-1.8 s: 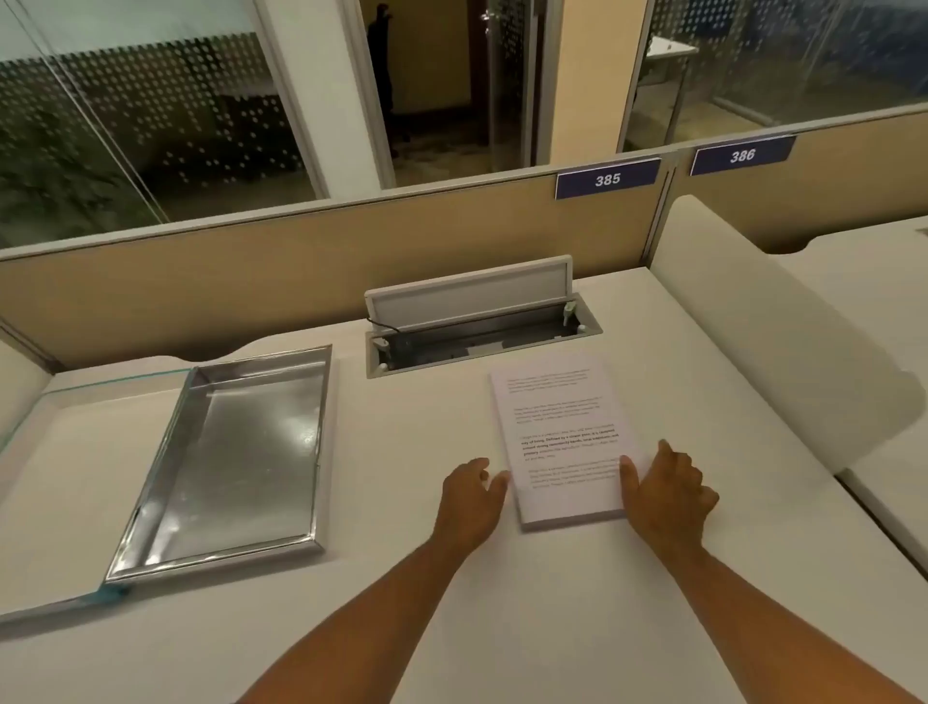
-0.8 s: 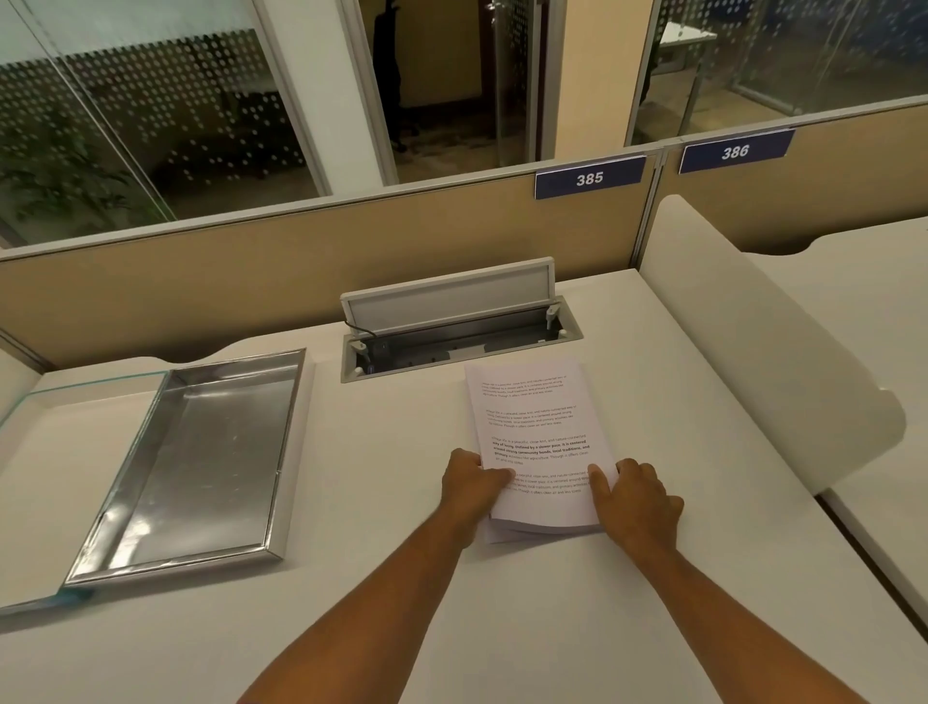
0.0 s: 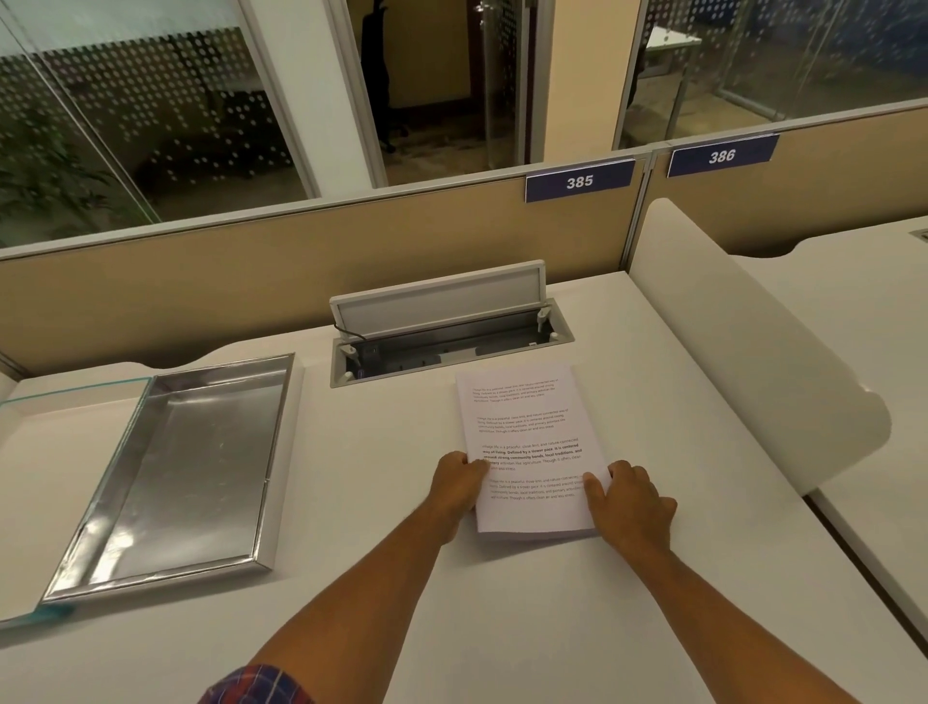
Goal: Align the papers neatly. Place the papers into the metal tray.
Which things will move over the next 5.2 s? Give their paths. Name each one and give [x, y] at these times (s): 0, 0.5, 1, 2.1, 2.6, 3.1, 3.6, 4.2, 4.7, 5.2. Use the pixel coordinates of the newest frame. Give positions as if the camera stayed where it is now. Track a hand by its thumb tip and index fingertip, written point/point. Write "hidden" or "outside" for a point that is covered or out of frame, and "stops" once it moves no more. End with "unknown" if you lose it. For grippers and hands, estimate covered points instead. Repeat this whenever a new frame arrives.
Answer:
stack of printed papers: [528, 447] [521, 455] [413, 486] [290, 535] [299, 537] [334, 511] [261, 489] [180, 461] [195, 470] [178, 477]
left hand: [482, 465]/[488, 466] [464, 474]/[476, 458] [341, 516]/[358, 494] [225, 537]/[212, 502] [208, 552]/[202, 519] [254, 580]/[252, 548] [179, 529]/[198, 512] [111, 485]/[129, 479] [133, 488]/[141, 483] [120, 507]/[120, 499]
right hand: [590, 474]/[612, 479] [594, 455]/[596, 487] [478, 465]/[476, 462] [358, 512]/[387, 458] [393, 534]/[381, 501] [412, 536]/[395, 524] [336, 491]/[337, 497] [238, 450]/[243, 462] [249, 460]/[258, 466] [207, 469]/[239, 454]

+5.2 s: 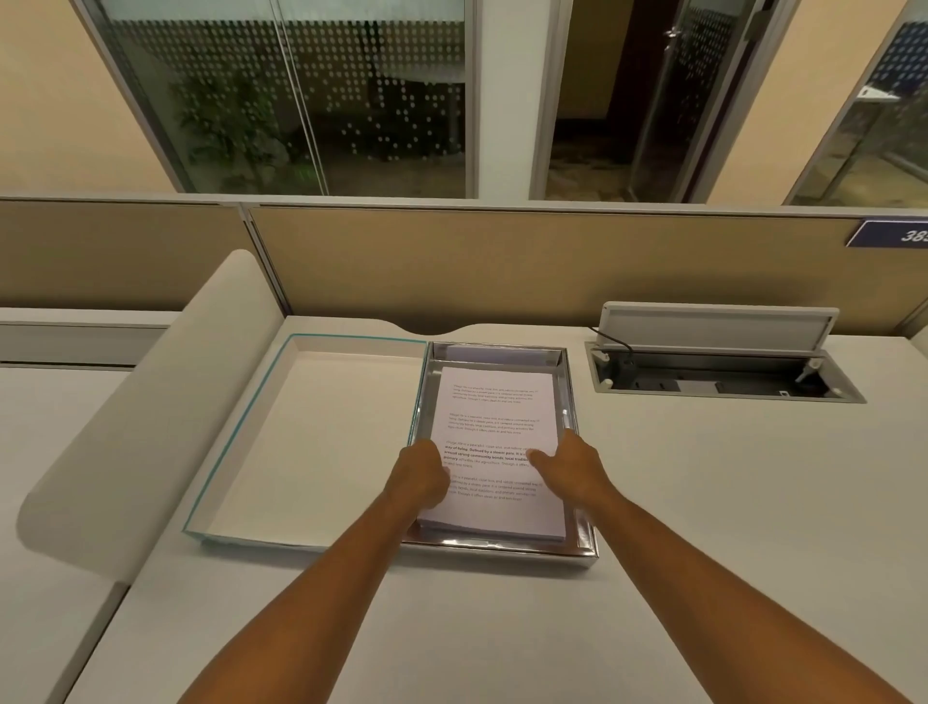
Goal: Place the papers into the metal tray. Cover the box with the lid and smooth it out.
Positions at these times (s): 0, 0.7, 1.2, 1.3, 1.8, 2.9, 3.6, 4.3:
teal and white box lid: [319, 438] [319, 438] [325, 439] [322, 438] [312, 400] [496, 421] [492, 430] [496, 440]
left hand: [446, 466]/[433, 457] [329, 521]/[254, 512] [319, 536]/[267, 557] [313, 530]/[264, 534] [333, 504]/[263, 481] [468, 537]/[487, 477] [395, 490]/[404, 495] [403, 508]/[414, 516]
right hand: [527, 450]/[541, 440] [497, 547]/[524, 500] [500, 543]/[525, 501] [500, 543]/[525, 501] [500, 545]/[525, 502] [602, 473]/[582, 473] [589, 505]/[578, 527] [586, 521]/[580, 531]

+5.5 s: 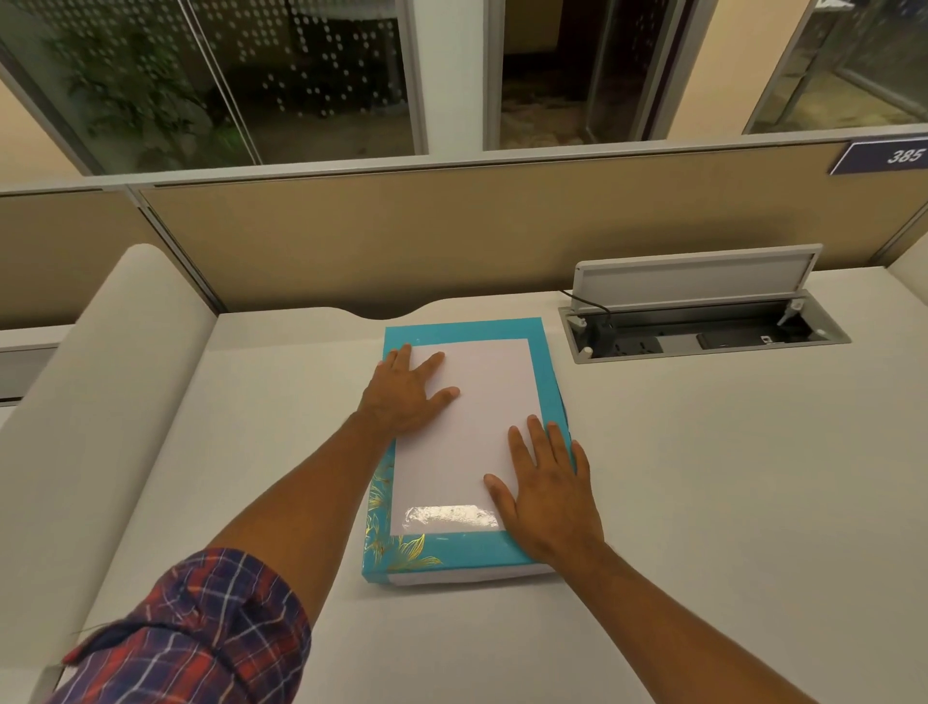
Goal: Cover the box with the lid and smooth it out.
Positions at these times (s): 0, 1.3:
left hand: [455, 387]/[434, 351] [468, 456]/[436, 411]
right hand: [488, 475]/[514, 430] [521, 483]/[539, 421]

